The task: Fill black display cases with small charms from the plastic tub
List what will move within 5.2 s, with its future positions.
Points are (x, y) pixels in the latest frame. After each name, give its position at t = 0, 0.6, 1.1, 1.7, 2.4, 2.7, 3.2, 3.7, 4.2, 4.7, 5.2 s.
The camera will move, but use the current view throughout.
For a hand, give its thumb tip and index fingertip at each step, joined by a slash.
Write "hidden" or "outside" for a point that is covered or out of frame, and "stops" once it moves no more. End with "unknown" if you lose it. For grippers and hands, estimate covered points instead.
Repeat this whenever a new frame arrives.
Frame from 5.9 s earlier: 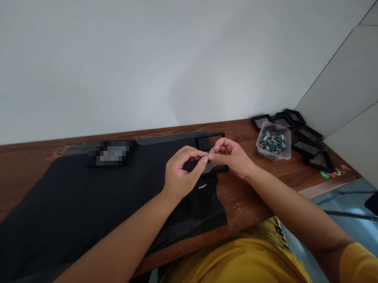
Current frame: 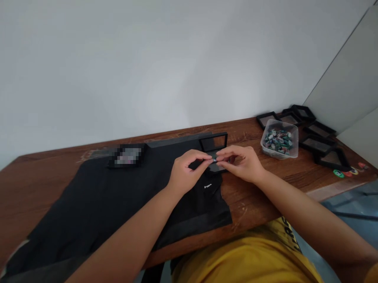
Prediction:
small pale pink charm: (214, 160) (215, 161) (215, 159) (219, 155) (219, 160) (219, 161) (218, 160) (216, 161) (222, 158) (228, 156) (233, 153)
left hand: (210, 158)/(211, 160) (212, 159)/(211, 161) (211, 156)/(210, 157) (213, 160)/(217, 158) (207, 157)/(208, 156) (208, 158)/(207, 158) (206, 160)/(208, 161) (210, 161)/(212, 161) (212, 162)/(215, 151) (210, 160)/(211, 151) (208, 160)/(210, 154)
right hand: (217, 163)/(215, 156) (216, 162)/(216, 155) (218, 159)/(218, 153) (222, 157)/(222, 149) (222, 162)/(220, 157) (222, 163)/(220, 156) (222, 164)/(218, 158) (220, 164)/(215, 160) (223, 161)/(217, 157) (225, 160)/(219, 153) (239, 157)/(230, 150)

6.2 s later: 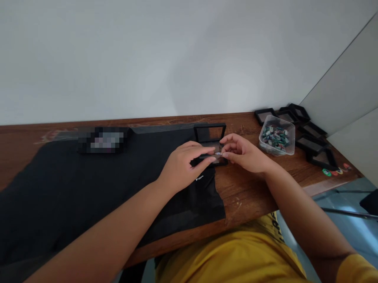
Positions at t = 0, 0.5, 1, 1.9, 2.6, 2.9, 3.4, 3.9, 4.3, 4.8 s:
small pale pink charm: (219, 154) (219, 156) (217, 156) (217, 163) (217, 161) (217, 160) (217, 159) (216, 159) (215, 158) (205, 148)
left hand: (212, 155)/(215, 150) (216, 159)/(217, 160) (213, 158)/(214, 161) (219, 167)/(217, 149) (222, 168)/(225, 169) (216, 163)/(221, 168) (212, 158)/(215, 163) (210, 159)/(212, 163) (210, 158)/(210, 162) (203, 153)/(202, 155)
right hand: (222, 154)/(221, 144) (219, 156)/(220, 143) (218, 156)/(220, 139) (220, 160)/(219, 146) (217, 167)/(215, 155) (216, 161)/(216, 152) (218, 157)/(219, 147) (217, 157)/(220, 147) (215, 156)/(218, 147) (216, 148)/(219, 144)

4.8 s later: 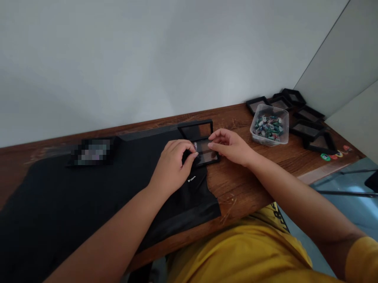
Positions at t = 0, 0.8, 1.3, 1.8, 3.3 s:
small pale pink charm: (196, 146) (204, 148) (203, 148) (203, 149) hidden
right hand: (207, 145)/(210, 140) (207, 147)/(209, 145) (208, 150)/(207, 143) (207, 153)/(205, 147) (205, 153)/(197, 148)

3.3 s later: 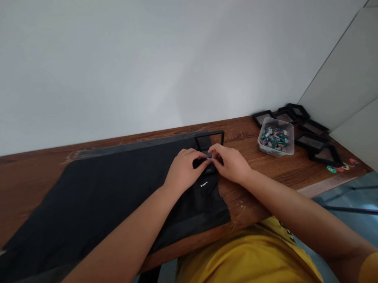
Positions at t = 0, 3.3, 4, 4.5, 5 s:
left hand: (209, 160)/(208, 159) (206, 157)/(204, 153) stops
right hand: (215, 160)/(208, 155) (250, 191)/(245, 183) (270, 139)/(261, 123) (270, 138)/(259, 122) (272, 136)/(263, 125)

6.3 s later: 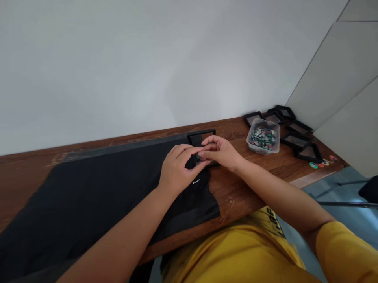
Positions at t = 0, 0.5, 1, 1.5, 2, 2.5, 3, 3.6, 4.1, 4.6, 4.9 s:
small pink and silver charm: hidden hidden (202, 156) (203, 156) (204, 159) (204, 160) (203, 159) (202, 157) (204, 156) (210, 155) (210, 153)
left hand: (206, 157)/(203, 150) (206, 159)/(204, 154) (203, 157)/(202, 152) (205, 158)/(204, 152) (204, 160)/(206, 153) (205, 161)/(206, 155) (205, 160)/(205, 155) (203, 159)/(203, 153) (205, 159)/(205, 152) (197, 156)/(196, 154) (199, 158)/(198, 155)
right hand: (196, 156)/(204, 145) (201, 158)/(207, 146) (200, 154)/(204, 147) (202, 157)/(205, 146) (204, 156)/(205, 146) (202, 159)/(201, 150) (203, 158)/(201, 148) (201, 155)/(205, 146) (202, 156)/(208, 144) (210, 153)/(210, 148) (210, 152)/(211, 147)

